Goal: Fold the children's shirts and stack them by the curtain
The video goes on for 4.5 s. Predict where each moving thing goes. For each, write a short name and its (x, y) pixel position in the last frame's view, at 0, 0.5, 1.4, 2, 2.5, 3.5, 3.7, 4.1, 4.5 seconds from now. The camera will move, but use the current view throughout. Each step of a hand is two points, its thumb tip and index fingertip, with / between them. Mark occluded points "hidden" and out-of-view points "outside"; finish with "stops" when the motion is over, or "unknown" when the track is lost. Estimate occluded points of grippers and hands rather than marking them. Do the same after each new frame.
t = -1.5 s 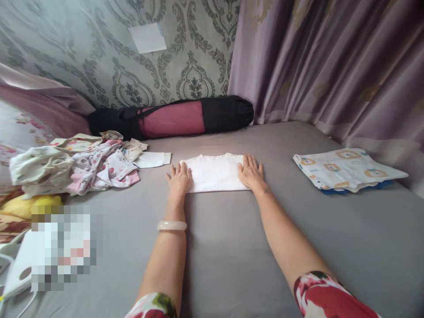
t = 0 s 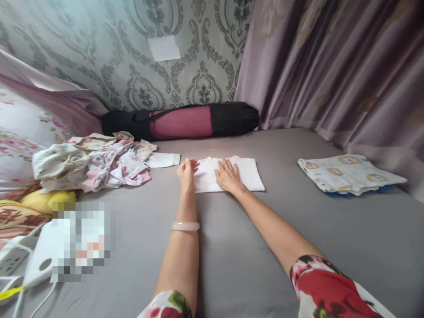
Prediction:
left hand: (188, 158)/(194, 161) (176, 163)/(179, 163) (171, 165)/(174, 164) (166, 165)/(170, 165) (167, 164)/(171, 164) (202, 166)/(205, 162) (207, 168)/(209, 162) (215, 172)/(215, 167) (214, 173)/(215, 167)
right hand: (216, 170)/(219, 162) (213, 170)/(216, 162) (194, 172)/(197, 163) (187, 172)/(191, 163) (185, 173)/(188, 165) (211, 172)/(212, 163) (217, 170)/(219, 161) (219, 171)/(220, 163) (228, 170)/(229, 161)

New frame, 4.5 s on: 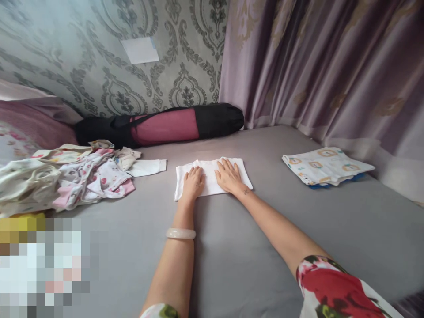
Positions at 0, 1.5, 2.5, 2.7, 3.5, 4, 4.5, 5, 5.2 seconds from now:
folded white children's shirt: (212, 178) (212, 178) (212, 178) (213, 178) (214, 175) (213, 158) (217, 166) (216, 184) (216, 187)
left hand: (203, 176)/(204, 170) (198, 174)/(196, 168) (187, 169)/(187, 165) (187, 170)/(186, 165) (184, 165)/(182, 164) (180, 149)/(177, 147) (181, 165)/(179, 165) (181, 193)/(183, 191) (180, 200)/(185, 199)
right hand: (216, 171)/(217, 162) (231, 168)/(235, 160) (238, 160)/(233, 159) (239, 161)/(234, 159) (239, 156)/(235, 155) (244, 142)/(241, 139) (251, 156)/(245, 156) (256, 183)/(248, 183) (256, 190)/(248, 190)

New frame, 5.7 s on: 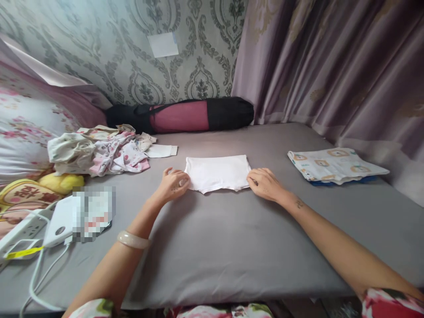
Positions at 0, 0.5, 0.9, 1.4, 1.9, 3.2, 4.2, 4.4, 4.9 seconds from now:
left hand: (188, 182)/(191, 182) (218, 168)/(218, 161) (217, 166)/(215, 160) (205, 164)/(198, 160) (197, 165)/(194, 161) (204, 163)/(200, 159) (214, 168)/(210, 162) (215, 169)/(210, 162) (194, 156)/(197, 158)
right hand: (250, 179)/(246, 182) (220, 170)/(217, 162) (222, 167)/(219, 160) (230, 165)/(234, 158) (238, 164)/(242, 157) (229, 164)/(233, 157) (224, 169)/(225, 161) (223, 169)/(225, 161) (213, 169)/(217, 160)

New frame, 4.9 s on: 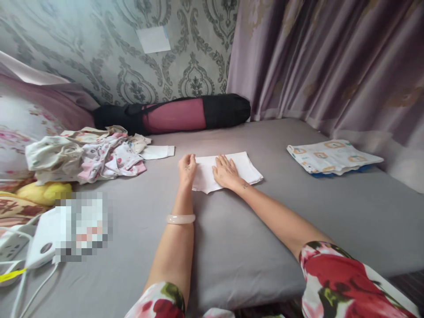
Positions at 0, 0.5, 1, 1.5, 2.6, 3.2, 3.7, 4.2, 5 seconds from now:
left hand: (194, 155)/(197, 158) (180, 157)/(184, 156) (175, 158)/(179, 157) (174, 158)/(178, 156) (169, 160)/(171, 158) (166, 160)/(170, 158) (165, 160)/(168, 158) (170, 159)/(172, 157) (198, 166)/(203, 157)

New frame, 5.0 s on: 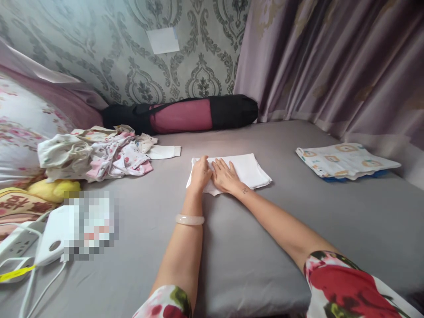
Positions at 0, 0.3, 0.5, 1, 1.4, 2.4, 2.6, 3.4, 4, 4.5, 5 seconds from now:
left hand: (205, 167)/(210, 157) (206, 168)/(211, 158) (208, 167)/(213, 158) (222, 168)/(223, 162) (225, 169)/(226, 163) (228, 171)/(227, 165) (227, 170)/(226, 164) (226, 167)/(222, 161) (227, 171)/(225, 164) (189, 164)/(189, 165) (191, 169)/(191, 172)
right hand: (214, 171)/(213, 162) (214, 171)/(213, 162) (219, 170)/(217, 160) (228, 170)/(225, 161) (231, 166)/(229, 159) unknown

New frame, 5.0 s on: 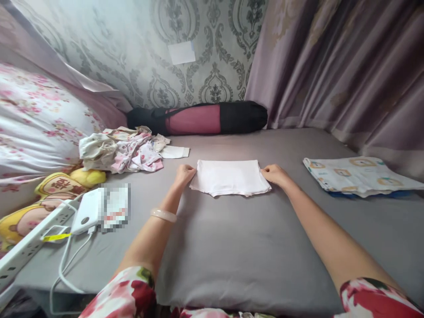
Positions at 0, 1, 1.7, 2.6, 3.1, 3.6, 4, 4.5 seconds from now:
folded white children's shirt: (229, 178) (227, 178) (298, 167) (371, 165) (358, 168) (357, 169) (350, 171) (350, 171)
left hand: (195, 171)/(195, 173) (204, 168)/(198, 169) (273, 153)/(263, 156) (334, 159)/(329, 163) (326, 168)/(319, 170) (324, 182)/(323, 173) (332, 188)/(330, 181) (324, 178)/(325, 176)
right hand: (253, 167)/(256, 166) (258, 173)/(258, 174) (331, 162)/(329, 165) (409, 158)/(420, 151) (394, 163)/(404, 157) unknown

